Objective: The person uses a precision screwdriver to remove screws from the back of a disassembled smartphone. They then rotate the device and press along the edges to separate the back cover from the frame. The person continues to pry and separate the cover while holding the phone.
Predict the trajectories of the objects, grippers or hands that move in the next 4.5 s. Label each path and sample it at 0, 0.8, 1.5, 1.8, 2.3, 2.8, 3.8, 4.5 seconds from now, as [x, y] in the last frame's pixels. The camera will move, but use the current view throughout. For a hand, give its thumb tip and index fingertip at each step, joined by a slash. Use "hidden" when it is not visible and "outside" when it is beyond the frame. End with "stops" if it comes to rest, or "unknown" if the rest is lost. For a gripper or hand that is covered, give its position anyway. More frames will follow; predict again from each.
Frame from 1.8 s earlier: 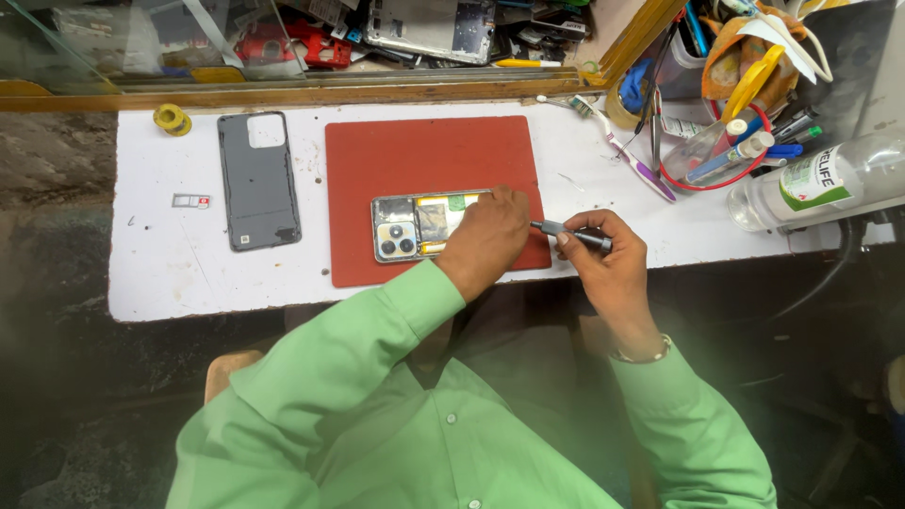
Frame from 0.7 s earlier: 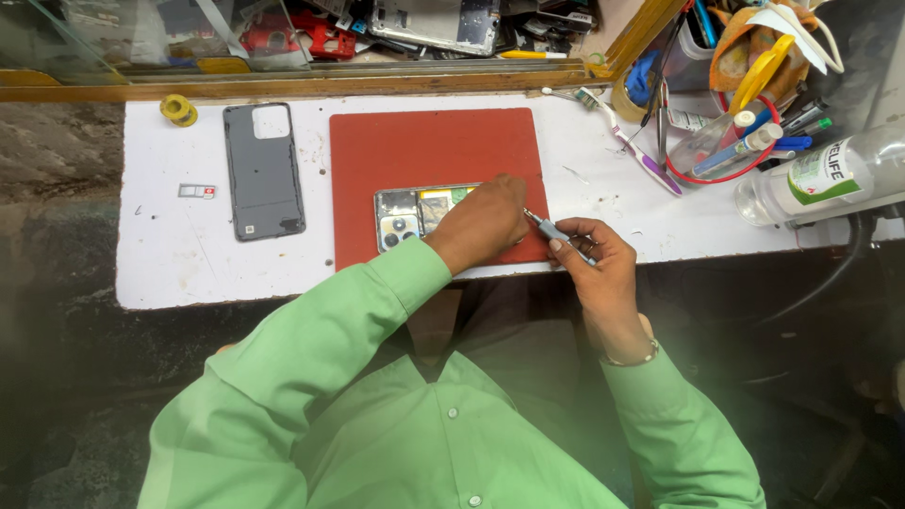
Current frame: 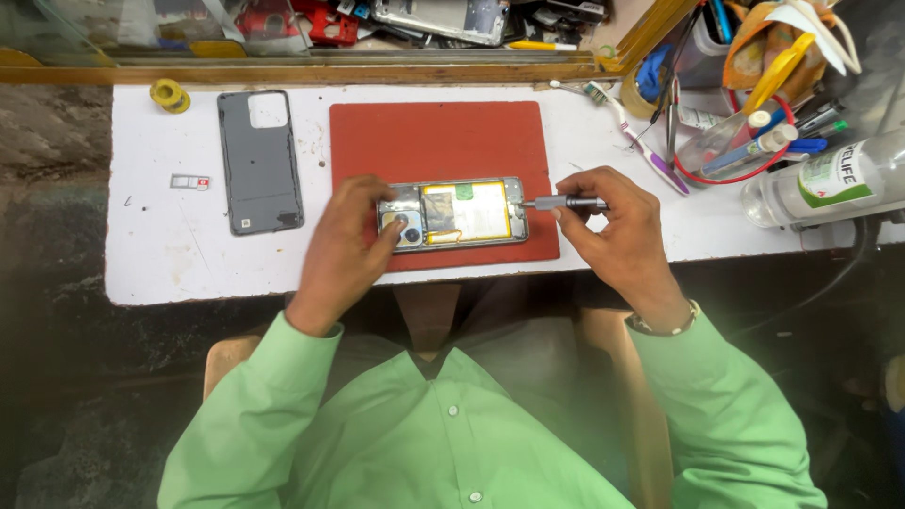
grey precision screwdriver: [566, 204] [546, 183] [571, 164] [563, 157] [556, 165] [534, 185] [565, 198] [589, 207]
left hand: [401, 226]/[391, 197] [402, 260]/[388, 193] [433, 230]/[422, 166] [438, 235]/[427, 176] [438, 226]/[441, 179] [299, 249]/[318, 199] [515, 215]/[511, 205] [515, 218]/[514, 207]
right hand: [558, 208]/[565, 189] [530, 192]/[537, 166] [545, 173]/[549, 139] [533, 142]/[534, 111] [523, 158]/[527, 133] [513, 188]/[522, 166] [573, 213]/[570, 201] [581, 217]/[583, 200]

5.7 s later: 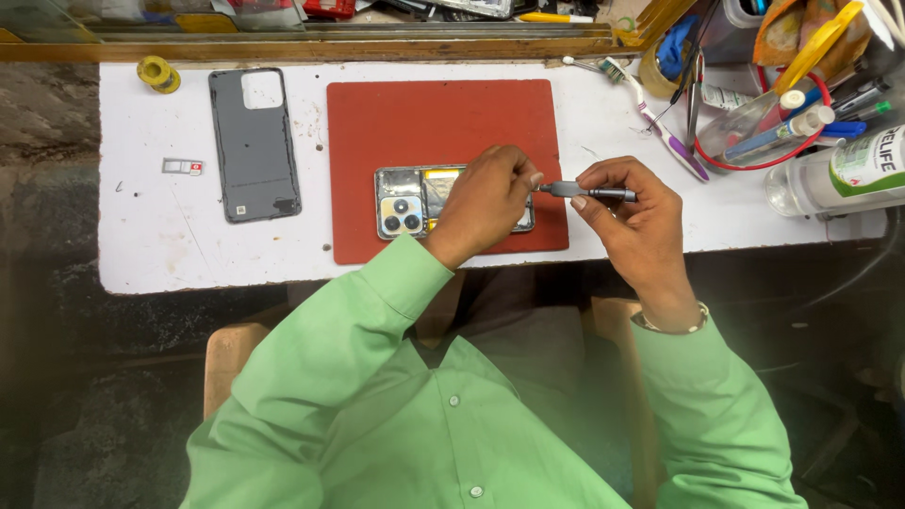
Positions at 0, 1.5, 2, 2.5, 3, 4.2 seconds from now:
grey precision screwdriver: [587, 191] [555, 162] [562, 161] [552, 167] [552, 168] [561, 161]
grey phone back cover: [254, 144] [254, 144] [254, 144] [254, 144] [217, 159] [228, 153]
left hand: [537, 173]/[523, 182] [411, 249]/[393, 175] [412, 250]/[395, 175] [380, 205]/[335, 154] [334, 188]/[285, 162] [488, 219]/[483, 192]
right hand: [576, 201]/[584, 185] [531, 166]/[534, 143] [543, 170]/[554, 149] [552, 176]/[537, 154] [544, 168]/[548, 143] [539, 166]/[556, 146]

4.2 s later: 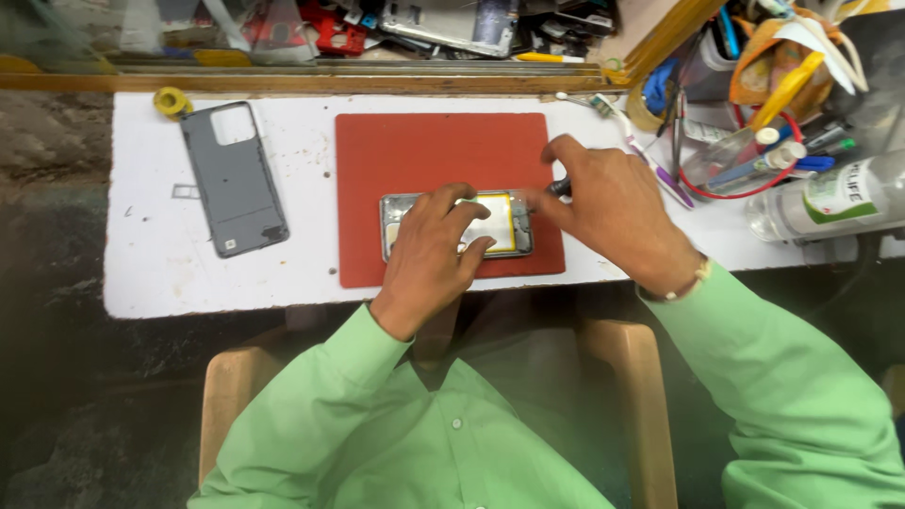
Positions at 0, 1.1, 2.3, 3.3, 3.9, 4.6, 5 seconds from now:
grey precision screwdriver: [556, 188] [575, 192] [542, 175] [547, 173] [544, 172] [574, 192] [581, 192]
left hand: [487, 243]/[482, 217] [518, 203]/[512, 191] [403, 276]/[389, 193] [402, 273]/[389, 195] [402, 271]/[390, 195] [515, 212]/[510, 183] [519, 202]/[515, 194]
right hand: [535, 193]/[551, 174] [569, 199]/[574, 180] [527, 176]/[538, 154] [531, 189]/[534, 154] [533, 178]/[541, 156] [574, 202]/[571, 189] [575, 203]/[581, 190]

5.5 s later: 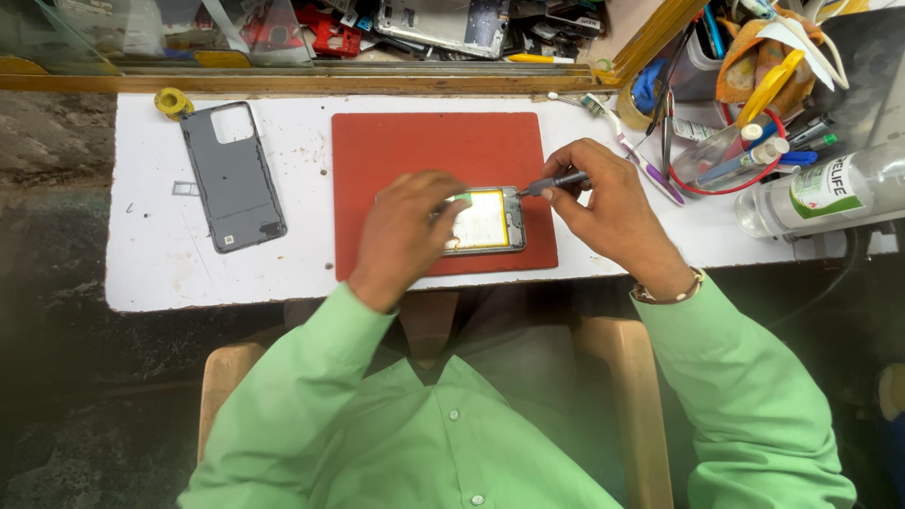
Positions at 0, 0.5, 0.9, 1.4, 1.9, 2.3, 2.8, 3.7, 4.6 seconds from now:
grey precision screwdriver: [554, 182] [541, 172] [536, 170] [528, 173] [533, 168] [538, 168] [557, 187] [562, 203] [506, 235]
left hand: [464, 206]/[460, 190] [397, 273]/[385, 193] [402, 274]/[384, 194] [398, 269]/[386, 197] [399, 268]/[385, 194] [397, 268]/[383, 194] [457, 219]/[449, 192] [416, 200]/[411, 186] [409, 272]/[392, 193]
right hand: [547, 193]/[552, 174] [522, 183]/[537, 160] [520, 181]/[529, 155] [510, 181]/[504, 154] [513, 177]/[507, 151] [521, 178]/[531, 154] [559, 201]/[550, 185] [558, 207]/[564, 193] [501, 244]/[507, 219]

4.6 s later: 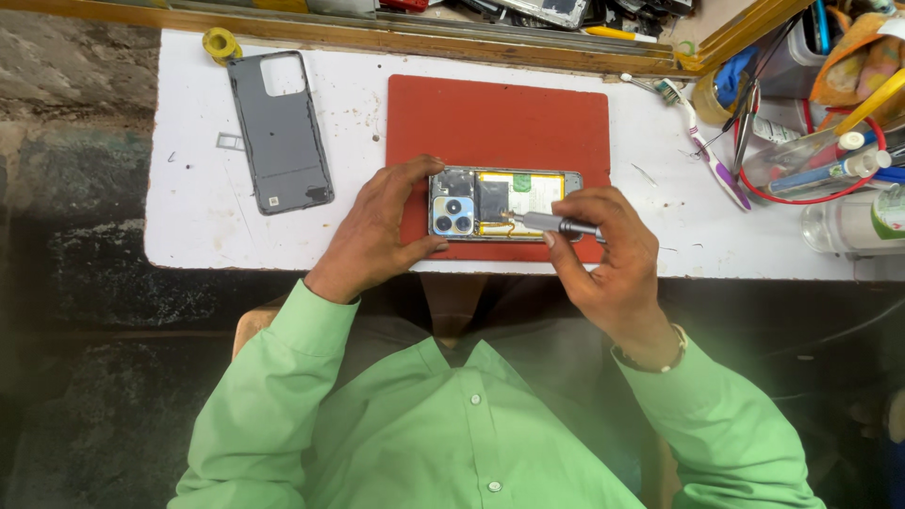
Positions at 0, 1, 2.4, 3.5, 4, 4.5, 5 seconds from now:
grey precision screwdriver: [556, 223] [493, 149] [502, 163] [528, 166] [509, 153] [495, 140] [485, 148]
left hand: [443, 249]/[437, 165] [448, 250]/[442, 166] [448, 250]/[440, 167] [460, 176]/[462, 165] [442, 244]/[433, 174] [444, 247]/[429, 160] [445, 245]/[430, 158]
right hand: [548, 232]/[560, 206] [480, 159]/[488, 141] [483, 183]/[487, 146] [523, 180]/[522, 158] [498, 163]/[503, 140] [473, 146]/[480, 121] [469, 159]/[469, 111]

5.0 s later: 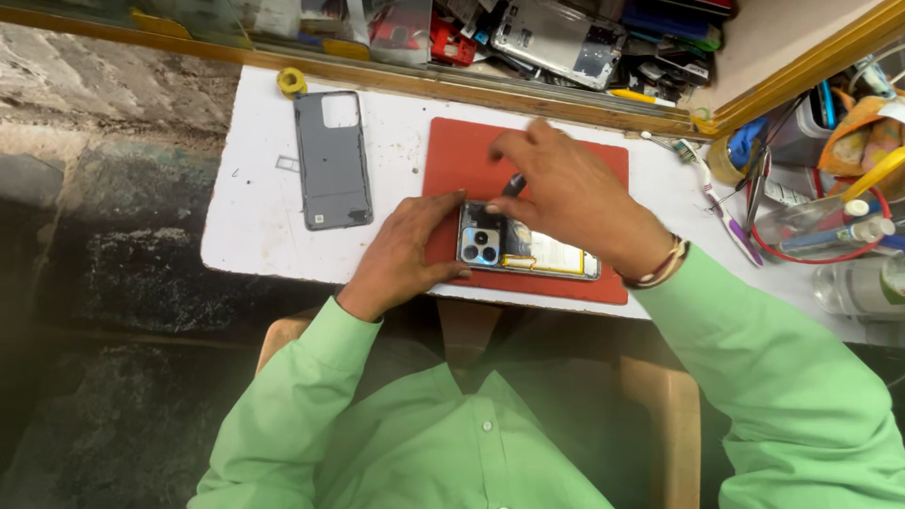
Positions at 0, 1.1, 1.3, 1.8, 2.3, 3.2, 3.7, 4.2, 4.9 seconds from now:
grey precision screwdriver: [512, 188] [529, 199] [554, 203] [556, 208] [537, 209] [510, 202] [508, 194] [518, 199] [489, 196]
left hand: [466, 275]/[459, 193] [465, 250]/[458, 191] [481, 225]/[473, 194] [495, 215]/[499, 207] [452, 249]/[450, 226] [464, 263]/[465, 241] stops
right hand: [496, 197]/[500, 154] [538, 208]/[527, 192] [560, 219]/[552, 199] [552, 222]/[550, 203] [533, 222]/[534, 192] [508, 212]/[504, 182] [494, 195]/[504, 188] [507, 194]/[514, 191] [469, 203]/[481, 183]

